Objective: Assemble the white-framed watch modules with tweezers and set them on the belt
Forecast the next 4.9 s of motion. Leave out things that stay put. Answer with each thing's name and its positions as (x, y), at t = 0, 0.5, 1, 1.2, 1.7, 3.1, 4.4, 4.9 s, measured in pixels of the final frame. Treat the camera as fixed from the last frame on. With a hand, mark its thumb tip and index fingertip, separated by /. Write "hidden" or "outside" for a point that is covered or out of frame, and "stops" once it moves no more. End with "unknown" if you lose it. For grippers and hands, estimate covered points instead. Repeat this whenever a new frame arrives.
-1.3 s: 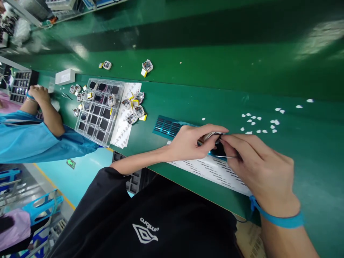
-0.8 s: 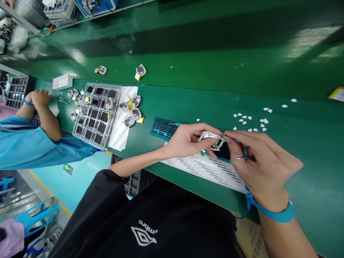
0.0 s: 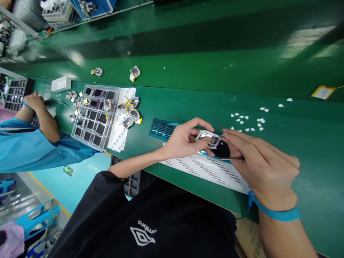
metal tweezers: (234, 158) (220, 158) (258, 148) (258, 148) (333, 206) hidden (280, 180) (278, 165)
white-framed watch module with yellow battery: (208, 140) (203, 140) (211, 147) (212, 148) (220, 177) (224, 165) (218, 167) (229, 163)
left hand: (215, 140)/(212, 132) (211, 139)/(206, 137) (221, 151)/(219, 139) (224, 154)/(221, 140) (227, 184)/(225, 180) (229, 169)/(236, 164) (222, 167)/(231, 164) (222, 163)/(225, 160)
right hand: (227, 140)/(224, 128) (224, 144)/(210, 133) (217, 143)/(216, 144) (218, 145)/(217, 146) outside/(276, 186) unknown

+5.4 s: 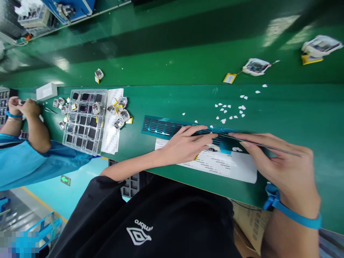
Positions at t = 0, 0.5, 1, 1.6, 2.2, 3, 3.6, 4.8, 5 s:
metal tweezers: (262, 145) (298, 136) (283, 131) (230, 155) (214, 152) (217, 151) (227, 149) (236, 143) (230, 142)
white-framed watch module with yellow battery: (212, 148) (224, 177) (183, 110) (183, 113) (181, 118) (187, 118) (189, 117) (150, 78) (150, 78)
white-framed watch module with yellow battery: (256, 67) (256, 67) (256, 67) (256, 67) (256, 67) (256, 67) (256, 67) (256, 67) (218, 76)
left hand: (204, 144)/(213, 141) (207, 163)/(211, 166) (177, 113)/(184, 116) (185, 114)/(179, 115) (192, 116)/(174, 123) (192, 118)/(187, 113) (194, 121)/(186, 114) (200, 69)/(200, 70) (202, 75)/(205, 68)
right hand: (240, 142)/(230, 137) (260, 122)/(254, 114) (255, 120)/(255, 110) (219, 144)/(214, 138) (208, 144)/(196, 136) (206, 142)/(200, 136) (211, 137)/(211, 130) (222, 136)/(225, 125) (220, 136)/(216, 125)

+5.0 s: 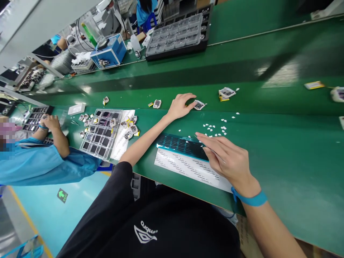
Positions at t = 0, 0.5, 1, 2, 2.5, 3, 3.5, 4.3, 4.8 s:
metal tweezers: (210, 148) (209, 151) (209, 155) (202, 158) (207, 152) (207, 150) (203, 156) (208, 157) (212, 144)
white-framed watch module with yellow battery: (199, 105) (192, 116) (186, 138) (184, 139) (183, 141) (185, 142) (183, 141) (181, 142) (185, 143)
left hand: (195, 104)/(197, 100) (195, 115)/(190, 115) (197, 142)/(197, 141) (190, 140)/(200, 139) (194, 143)/(196, 145) (197, 145)/(197, 147) (191, 146)/(190, 143) (190, 148)/(188, 148) (197, 151)/(196, 145)
right hand: (205, 145)/(197, 134) (227, 142)/(214, 133) (201, 142)/(197, 138) (196, 144)/(192, 140) (198, 144)/(194, 142) (209, 141)/(198, 130) (203, 146)/(195, 142) (197, 147)/(190, 145) (195, 145)/(198, 149)

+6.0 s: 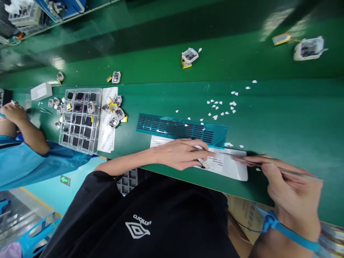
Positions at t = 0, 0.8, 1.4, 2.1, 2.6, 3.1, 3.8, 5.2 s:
metal tweezers: (277, 169) (254, 154) (249, 153) (262, 160) (249, 147) (265, 137) (236, 141) (200, 145)
white-framed watch module with yellow battery: (202, 161) (201, 147) (197, 145) (196, 144) (200, 149) (200, 148) (175, 110) (166, 116)
left hand: (200, 162)/(212, 156) (202, 156)/(213, 139) (201, 155)/(212, 136) (198, 144)/(209, 140) (194, 145)/(200, 145) (196, 144)/(204, 143) (180, 111)/(181, 114) (181, 115)/(170, 121)
right hand: (258, 160)/(246, 162) (233, 144)/(223, 149) (226, 145)/(219, 147) (242, 151)/(235, 143) (231, 143)/(221, 139) (245, 133)/(237, 124) (223, 129)/(218, 124) (195, 141)/(177, 137)

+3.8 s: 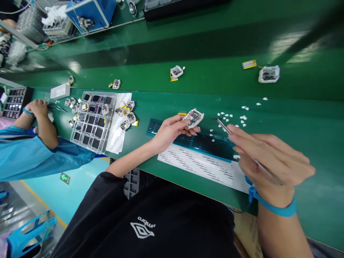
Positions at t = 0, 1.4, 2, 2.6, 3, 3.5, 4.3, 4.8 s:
metal tweezers: (249, 153) (212, 154) (214, 154) (225, 155) (232, 152) (244, 152) (233, 152) (231, 153)
white-framed watch module with yellow battery: (193, 118) (179, 121) (182, 119) (184, 123) (189, 123) (180, 94) (161, 84) (161, 84)
white-framed watch module with yellow battery: (176, 72) (176, 72) (176, 72) (176, 72) (176, 72) (176, 72) (146, 67) (204, 129)
left hand: (192, 120)/(192, 123) (193, 124)/(182, 128) (194, 122)/(188, 123) (200, 127)/(191, 125) (199, 128)/(193, 123) (175, 95)/(174, 89) (146, 70)/(147, 67) (210, 123)/(213, 122)
right hand: (235, 141)/(232, 135) (205, 150)/(190, 144) (205, 146)/(202, 138) (214, 146)/(209, 139) (215, 145)/(209, 136) (225, 141)/(231, 135) (220, 145)/(219, 138) (237, 140)/(222, 139)

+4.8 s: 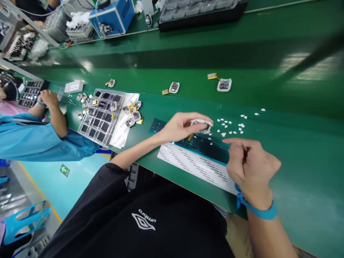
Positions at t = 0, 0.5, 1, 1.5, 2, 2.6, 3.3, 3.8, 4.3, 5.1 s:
metal tweezers: (226, 153) (225, 155) (225, 156) (220, 158) (222, 156) (215, 157) (228, 159) (237, 152) (278, 192) (284, 196)
white-framed watch module with yellow battery: (202, 126) (196, 134) (191, 131) (193, 134) (196, 135) (194, 133) (193, 136) (204, 141) (217, 173) (216, 172)
left hand: (210, 125)/(213, 125) (209, 138)/(222, 138) (201, 136)/(209, 140) (206, 143)/(207, 146) (204, 143)/(207, 141) (199, 142)/(200, 139) (203, 148)/(201, 147) (214, 159)/(214, 145) (216, 181)/(220, 181) (207, 170)/(214, 175)
right hand: (233, 142)/(219, 141) (213, 142)/(212, 142) (213, 143)/(209, 143) (212, 144)/(207, 140) (217, 142)/(214, 129) (220, 147)/(205, 136) (210, 146)/(203, 142) (211, 145)/(212, 148) (316, 193)/(264, 184) (275, 186)/(254, 184)

